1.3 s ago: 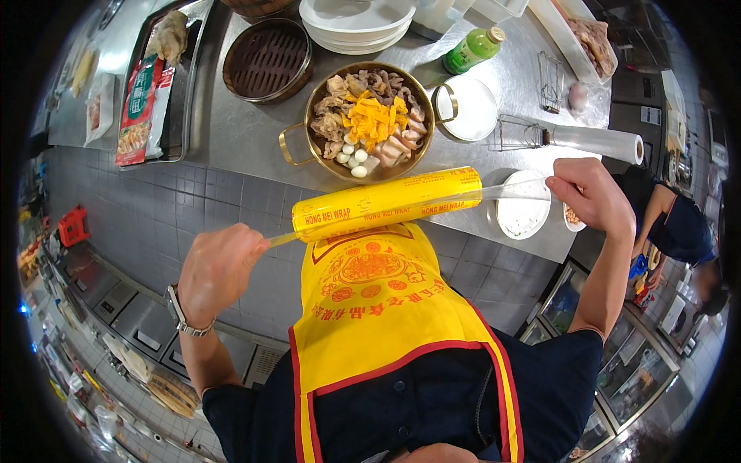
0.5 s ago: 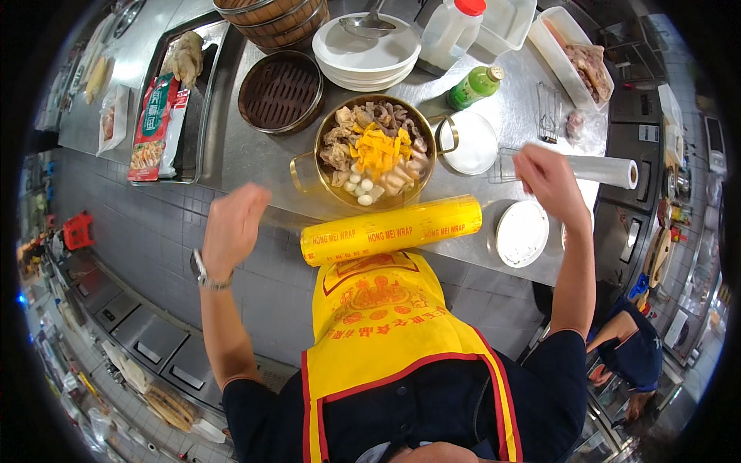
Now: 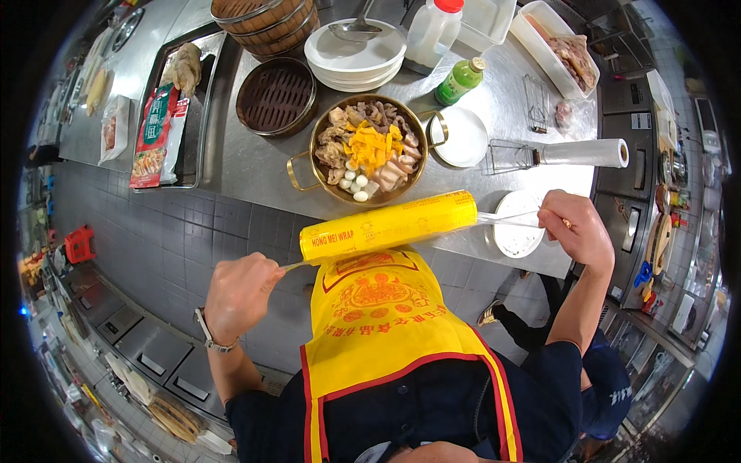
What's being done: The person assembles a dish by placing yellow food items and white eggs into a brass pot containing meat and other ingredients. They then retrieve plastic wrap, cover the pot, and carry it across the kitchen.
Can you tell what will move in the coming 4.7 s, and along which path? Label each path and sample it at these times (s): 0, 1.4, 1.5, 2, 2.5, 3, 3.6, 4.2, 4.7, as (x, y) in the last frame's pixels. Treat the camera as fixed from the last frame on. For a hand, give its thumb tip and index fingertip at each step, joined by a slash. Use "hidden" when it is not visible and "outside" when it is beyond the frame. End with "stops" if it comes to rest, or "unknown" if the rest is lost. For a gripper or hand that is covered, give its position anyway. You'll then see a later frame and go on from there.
left hand: (283, 272)/(270, 275) (269, 200)/(264, 204) (277, 243)/(268, 247) (275, 272)/(265, 278) (262, 273)/(251, 281) (266, 97)/(257, 104) (282, 105)/(282, 119) (284, 119)/(291, 130) (287, 116)/(291, 128)
right hand: (542, 214)/(551, 224) (511, 154)/(506, 157) (526, 191)/(521, 195) (538, 203)/(535, 211) (555, 191)/(549, 196) (464, 66)/(461, 74) (436, 76)/(435, 83) (429, 84)/(431, 89) (425, 90)/(427, 94)

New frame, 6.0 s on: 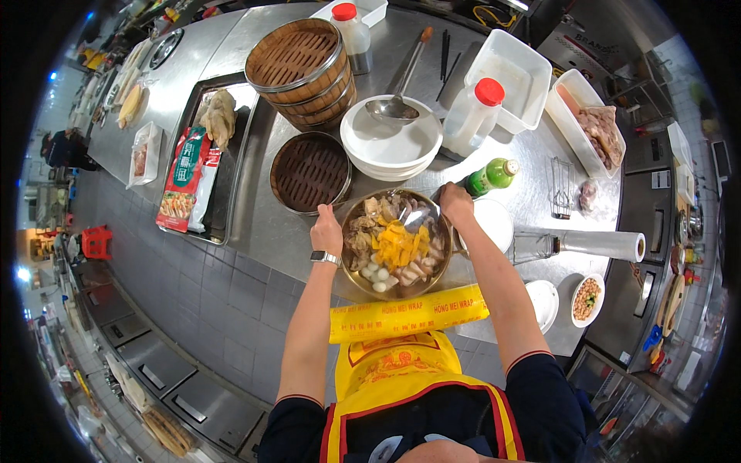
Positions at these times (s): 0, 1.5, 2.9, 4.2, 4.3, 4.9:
left hand: (332, 206)/(327, 214) (354, 210)/(356, 210) (360, 192)/(363, 197) (359, 196)/(360, 202) (360, 198)/(361, 202) (345, 216)/(354, 213)
right hand: (445, 190)/(448, 193) (448, 201)/(441, 199) (406, 192)/(403, 197) (416, 187)/(412, 189) (417, 188)/(412, 190) (438, 203)/(430, 198)

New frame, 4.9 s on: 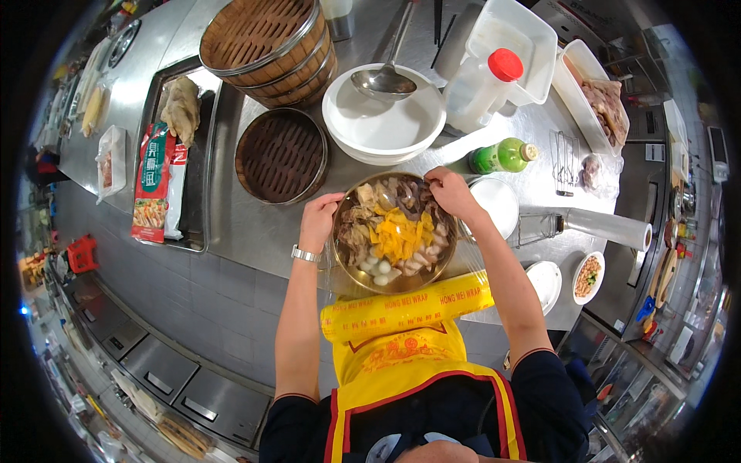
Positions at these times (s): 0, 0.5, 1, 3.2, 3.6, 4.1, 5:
yellow plastic wrap roll: (408, 309) (408, 309) (424, 304) (417, 331) (429, 332) (416, 331) (454, 432)
left hand: (334, 204)/(343, 199) (326, 209)/(326, 201) (395, 285)/(396, 279) (416, 297)/(419, 296) (476, 294)/(468, 292) (477, 300)/(460, 294) (477, 299)/(463, 296)
right hand: (437, 184)/(428, 178) (439, 191)/(437, 187) (490, 284)/(488, 276) (481, 300)/(472, 306) (478, 305)/(468, 310) (468, 309)/(461, 320) outside

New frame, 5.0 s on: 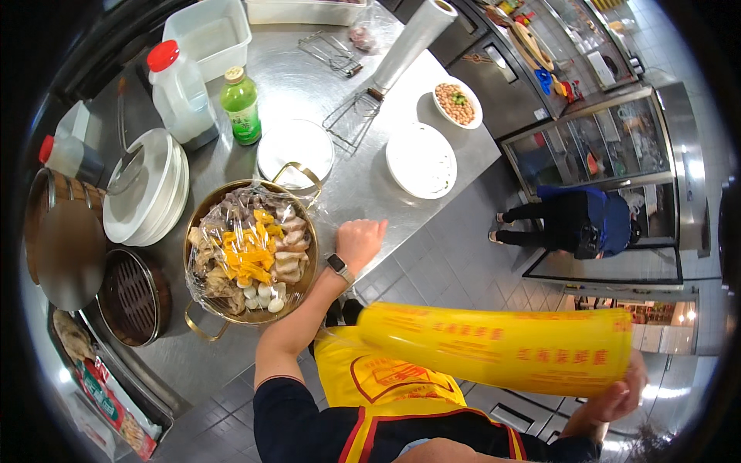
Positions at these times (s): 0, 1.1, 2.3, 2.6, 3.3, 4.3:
yellow plastic wrap roll: (504, 347) (537, 330) (602, 206) (569, 129) (608, 34) (597, 9)
left hand: (384, 225)/(372, 237) (376, 245)/(376, 240) (587, 215)/(574, 204) (571, 135)/(563, 133) (569, 36)/(563, 28) (480, 46)/(473, 45)
right hand: (617, 389)/(611, 354) (632, 313)/(627, 325) (624, 198)/(633, 192) (568, 166)/(568, 155) (609, 43)/(604, 38) (605, 10)/(597, 4)

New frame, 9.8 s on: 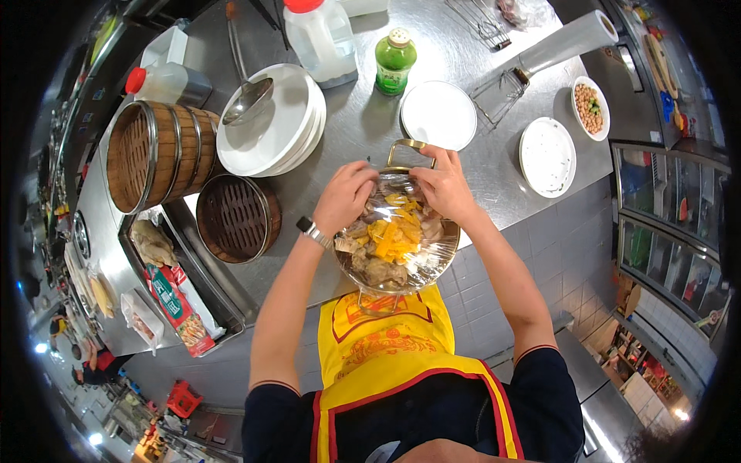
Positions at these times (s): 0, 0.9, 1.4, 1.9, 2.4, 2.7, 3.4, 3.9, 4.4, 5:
brass pot of food: (396, 233) (397, 226) (384, 234) (393, 230) (394, 229) (394, 229) (400, 233) (399, 230) (383, 221) (377, 242)
left hand: (365, 184)/(367, 171) (372, 166)/(365, 169) (353, 159)/(343, 165) (363, 165)/(362, 167) (368, 163)/(366, 171) (368, 161)/(367, 171) (351, 193)/(361, 183) (334, 222)/(339, 206) (316, 257)/(323, 246) (329, 294)/(336, 290)
right hand: (423, 179)/(415, 171) (434, 178)/(432, 174) (404, 178)/(408, 171) (423, 175)/(425, 168) (431, 168)/(433, 166) (431, 175)/(423, 171) (455, 201)/(448, 196) (455, 256)/(442, 242) (445, 194)/(434, 192) (390, 168)/(386, 168)

